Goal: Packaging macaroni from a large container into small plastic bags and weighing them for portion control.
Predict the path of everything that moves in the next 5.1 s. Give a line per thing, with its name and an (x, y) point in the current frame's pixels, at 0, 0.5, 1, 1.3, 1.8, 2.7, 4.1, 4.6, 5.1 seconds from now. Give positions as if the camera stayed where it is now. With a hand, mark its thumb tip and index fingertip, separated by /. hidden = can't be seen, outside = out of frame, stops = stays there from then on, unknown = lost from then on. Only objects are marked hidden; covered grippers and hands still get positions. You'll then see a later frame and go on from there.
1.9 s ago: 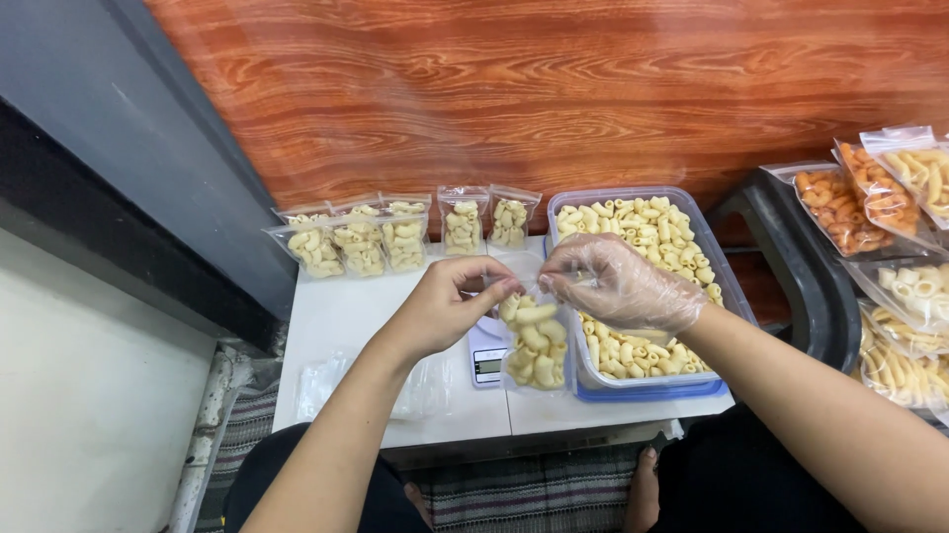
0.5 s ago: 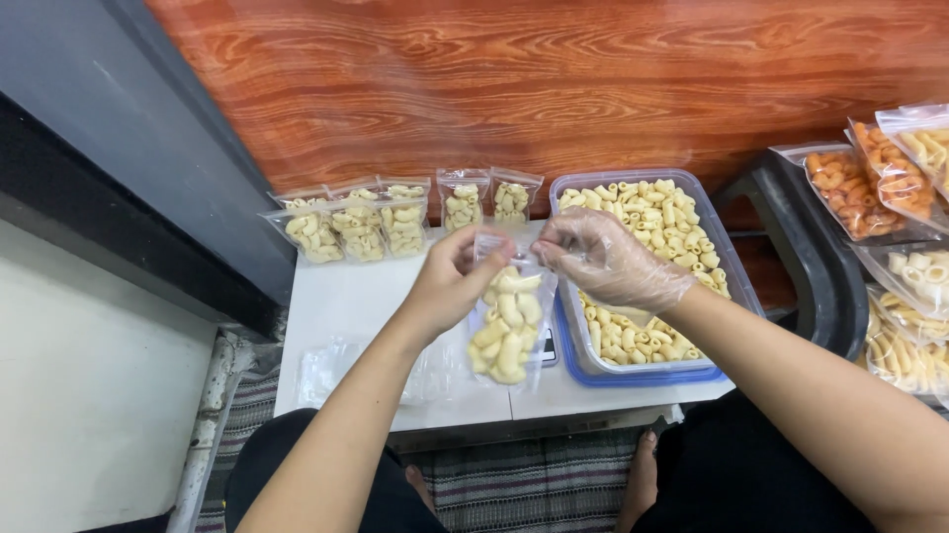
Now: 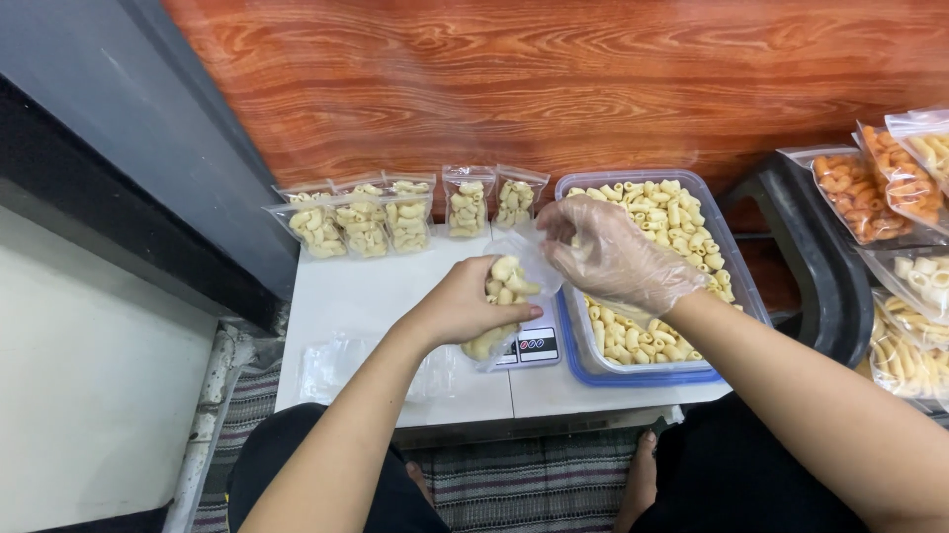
small clear zip bag of macaroni: (504, 296) (510, 310) (487, 208) (467, 199) (463, 218) stops
left hand: (538, 319)/(522, 295) (538, 344)/(525, 317) (478, 268)/(443, 212) (426, 276)/(390, 246) (408, 290)/(374, 256) (426, 352)/(401, 334) (435, 370)/(413, 346) (433, 373)/(414, 345) (436, 362)/(413, 344)
right hand: (539, 251)/(540, 243) (528, 259)/(542, 274) (533, 188)/(524, 180) (493, 173)/(491, 168) (471, 200)/(477, 194) (553, 293)/(539, 270) (596, 412)/(575, 388) (573, 411)/(564, 368) (581, 357)/(573, 334)

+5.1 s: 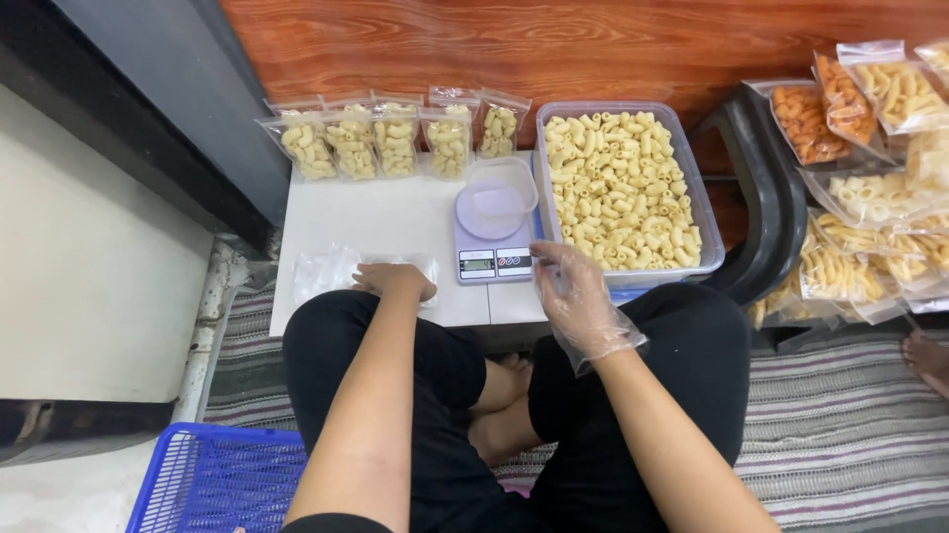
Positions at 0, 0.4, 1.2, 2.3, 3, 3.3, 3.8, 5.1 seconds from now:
small clear zip bag for macaroni: hidden hidden hidden (402, 255) (465, 275) (484, 288) (476, 291) (501, 294)
empty clear zip bag: hidden (339, 266) (369, 238) (388, 234) (400, 234) stops
left hand: (413, 292)/(392, 277) (418, 272)/(399, 273) (439, 274)/(418, 280) (431, 275)/(432, 268) (515, 297)/(515, 301) (534, 323)/(523, 327) (539, 335)/(544, 256) (509, 306)/(512, 263)
right hand: (538, 272)/(532, 251) (534, 253)/(525, 241) (531, 284)/(522, 269) (532, 275)/(526, 251) (513, 317)/(512, 275) (536, 310)/(528, 293) (542, 304)/(538, 296) (510, 304)/(509, 300)

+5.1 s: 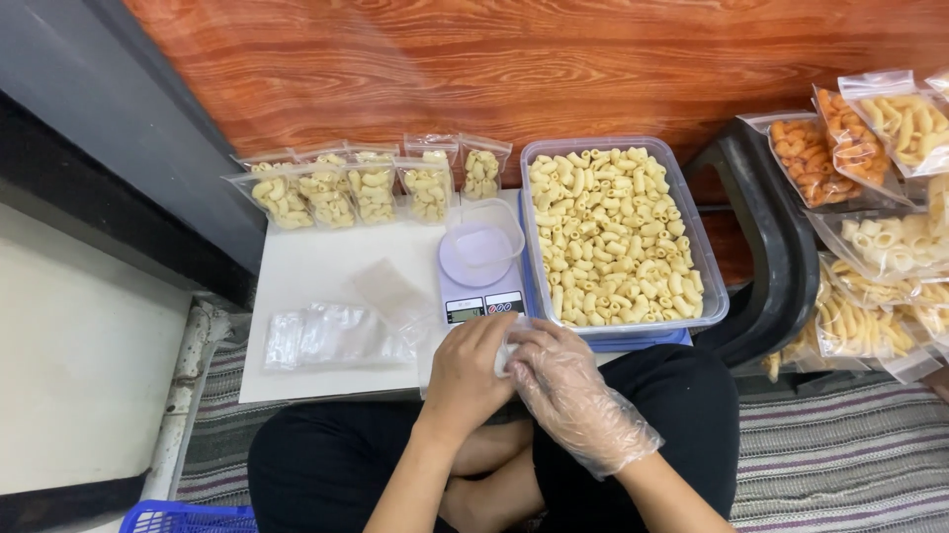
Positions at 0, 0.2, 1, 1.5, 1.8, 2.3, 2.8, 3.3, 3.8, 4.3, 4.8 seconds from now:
small clear zip bag for macaroni: (501, 358) (470, 348) (493, 358) (523, 313) (558, 270) (576, 257) (577, 246) (581, 246) (587, 278) (559, 290) (538, 298)
handful of macaroni: hidden hidden hidden (591, 259) (597, 244) (607, 220) (586, 227) hidden hidden hidden hidden
left hand: (511, 367)/(513, 322) (502, 347)/(487, 332) (535, 369)/(504, 328) (562, 324)/(524, 280) (594, 287)/(559, 240) (595, 272)/(567, 246) (598, 263)/(565, 229) (597, 259)/(567, 233) (592, 299)/(588, 227) (561, 305)/(556, 264) (543, 319)/(533, 280)
right hand: (512, 374)/(510, 369) (548, 323)/(537, 312) (567, 270)/(574, 258) (581, 235)/(574, 241) (598, 218)/(590, 219) (646, 164)/(621, 193) (589, 193)/(586, 179) (634, 190)/(591, 174) (577, 240)/(584, 274) (591, 275)/(557, 285) (579, 315)/(538, 313)

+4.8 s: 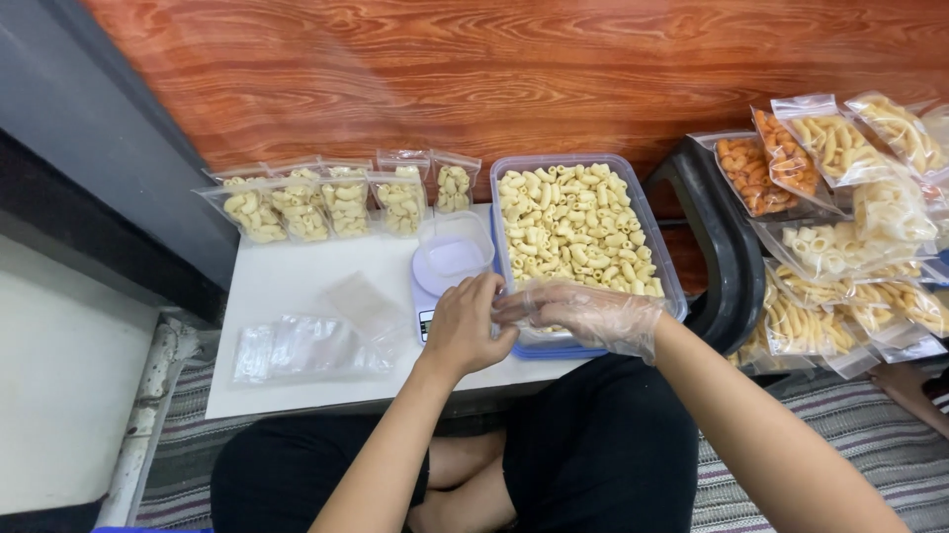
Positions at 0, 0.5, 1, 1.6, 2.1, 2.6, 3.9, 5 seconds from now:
small clear zip bag for macaroni: (507, 309) (482, 304) (506, 304) (497, 265) (517, 266) (483, 255) (515, 271) (575, 233)
left hand: (513, 330)/(503, 292) (448, 281)/(459, 277) (527, 309)/(506, 280) (501, 276)/(453, 219) (545, 276)/(529, 222) (523, 253)/(489, 228) (547, 282)/(512, 245) (604, 255)/(568, 214)
right hand: (545, 324)/(507, 323) (556, 313)/(503, 298) (593, 333)/(540, 306) (537, 266)/(524, 273) (519, 251)/(510, 262) (554, 303)/(544, 256) (542, 238)/(547, 264) (596, 161)/(588, 166)

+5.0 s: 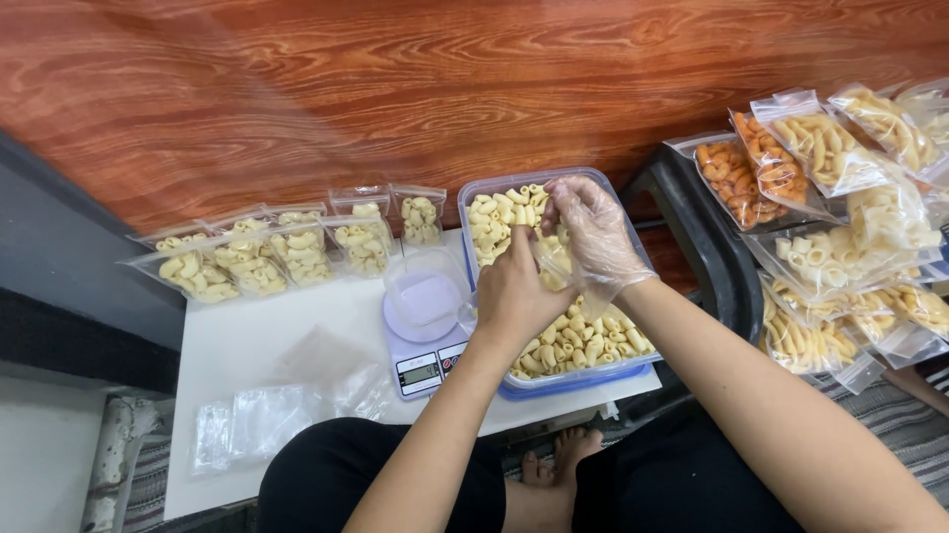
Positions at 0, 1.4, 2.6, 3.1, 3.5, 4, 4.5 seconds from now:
small clear zip bag for macaroni: (546, 264) (535, 254) (523, 277) (492, 265) (455, 317) (447, 314) (447, 314)
left hand: (579, 285)/(536, 243) (558, 266)/(519, 239) (556, 289)/(513, 245) (444, 280)/(449, 274) (461, 311)/(434, 285) (454, 308)/(432, 285) (449, 307)/(436, 290)
right hand: (559, 185)/(551, 191) (535, 221)/(545, 207) (523, 272)/(522, 307) (532, 232)/(532, 238) (488, 296)/(481, 325) (485, 296)/(507, 333) (510, 275)/(517, 303)

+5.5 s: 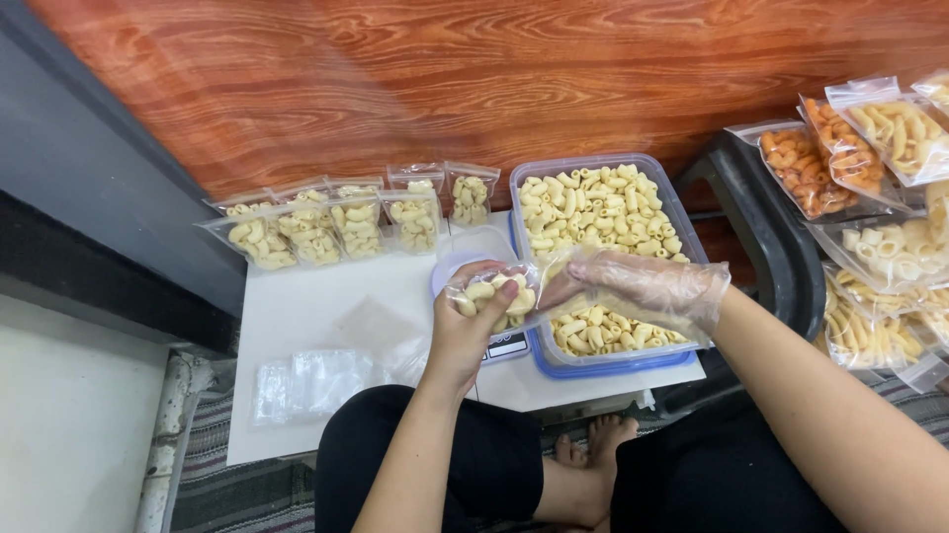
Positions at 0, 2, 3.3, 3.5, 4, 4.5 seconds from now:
small clear zip bag for macaroni: (506, 292) (484, 274) (475, 276) (475, 276) (481, 274) (497, 253)
left hand: (511, 281)/(499, 265) (498, 270)/(482, 251) (376, 254)/(374, 246) (375, 254)/(375, 246) (385, 256)/(383, 249) (542, 264)/(474, 213)
right hand: (571, 269)/(549, 309) (545, 238)/(543, 241) (510, 247)/(504, 247) (513, 246)/(508, 247) (503, 278)/(494, 270) (518, 226)/(519, 233)

